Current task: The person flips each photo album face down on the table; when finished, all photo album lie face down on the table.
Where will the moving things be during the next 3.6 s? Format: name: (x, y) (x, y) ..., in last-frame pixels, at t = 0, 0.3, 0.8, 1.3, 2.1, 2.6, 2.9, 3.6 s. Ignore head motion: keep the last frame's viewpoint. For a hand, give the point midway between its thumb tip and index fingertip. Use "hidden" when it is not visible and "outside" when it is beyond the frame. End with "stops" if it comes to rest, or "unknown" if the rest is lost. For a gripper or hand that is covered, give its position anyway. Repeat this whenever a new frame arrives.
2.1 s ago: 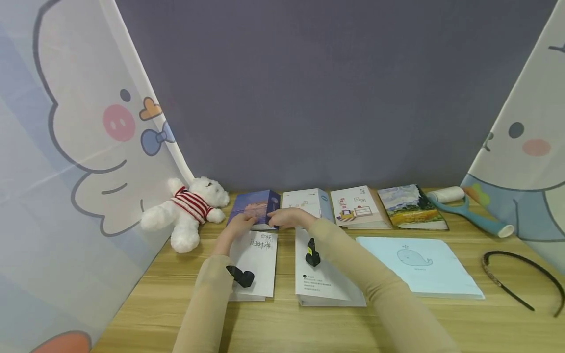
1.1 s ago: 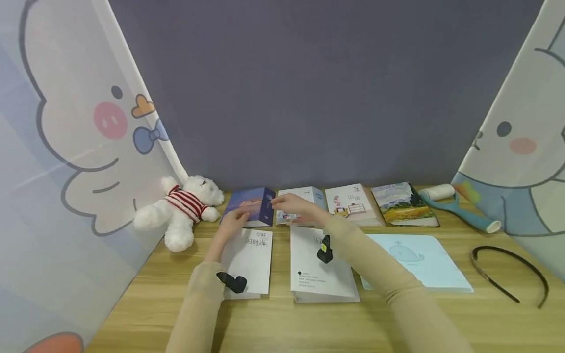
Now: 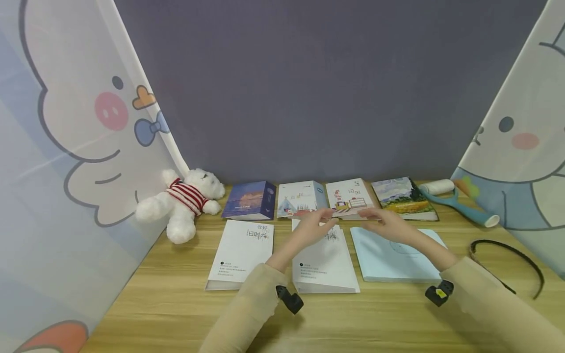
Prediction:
light blue whale photo album: (403, 255) (403, 255) (403, 255) (406, 254) (409, 254) (412, 247) (415, 245) (401, 216)
left hand: (338, 218) (356, 234) (362, 250) (362, 247) (359, 232) (366, 231) (381, 244) (393, 239)
right hand: (362, 221) (372, 238) (377, 270) (379, 268) (375, 262) (382, 228) (393, 216) (423, 189)

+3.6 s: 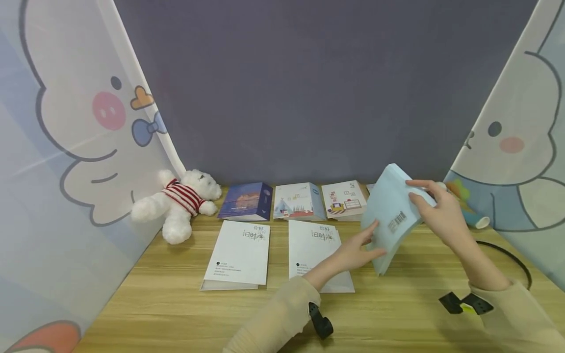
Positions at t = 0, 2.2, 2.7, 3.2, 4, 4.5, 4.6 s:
light blue whale photo album: (395, 216) (405, 249) stops
left hand: (387, 238) (376, 264) (360, 242) (302, 230) (294, 258) (286, 261) (288, 259)

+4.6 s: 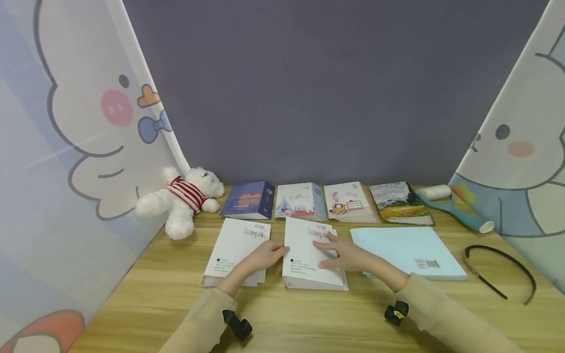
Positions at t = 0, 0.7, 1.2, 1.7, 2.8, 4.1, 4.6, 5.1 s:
white photo album with lettering: (313, 253) (301, 249) (299, 245) (296, 239) (316, 245) (315, 251) stops
left hand: (287, 257) (278, 236) (274, 239) (279, 226) (302, 243) (299, 253) unknown
right hand: (317, 258) (303, 253) (295, 238) (300, 219) (324, 229) (336, 246) (336, 245) (328, 232)

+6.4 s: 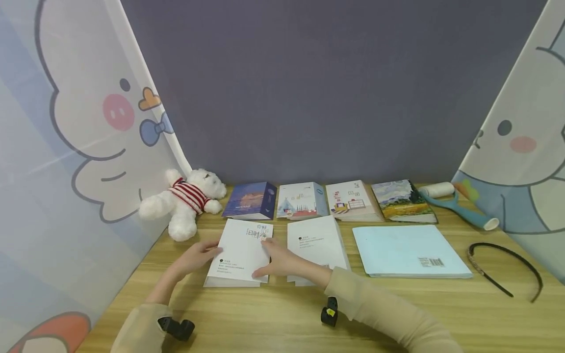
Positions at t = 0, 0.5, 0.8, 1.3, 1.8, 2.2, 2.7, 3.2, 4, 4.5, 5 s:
white photo album with lettering: (241, 253) (239, 251) (237, 248) (237, 248) (233, 249) (224, 248) (234, 244) (247, 242) (239, 251) stops
left hand: (217, 250) (214, 248) (213, 243) (212, 243) (207, 242) (197, 228) (213, 227) (231, 237) (229, 250) (228, 256) unknown

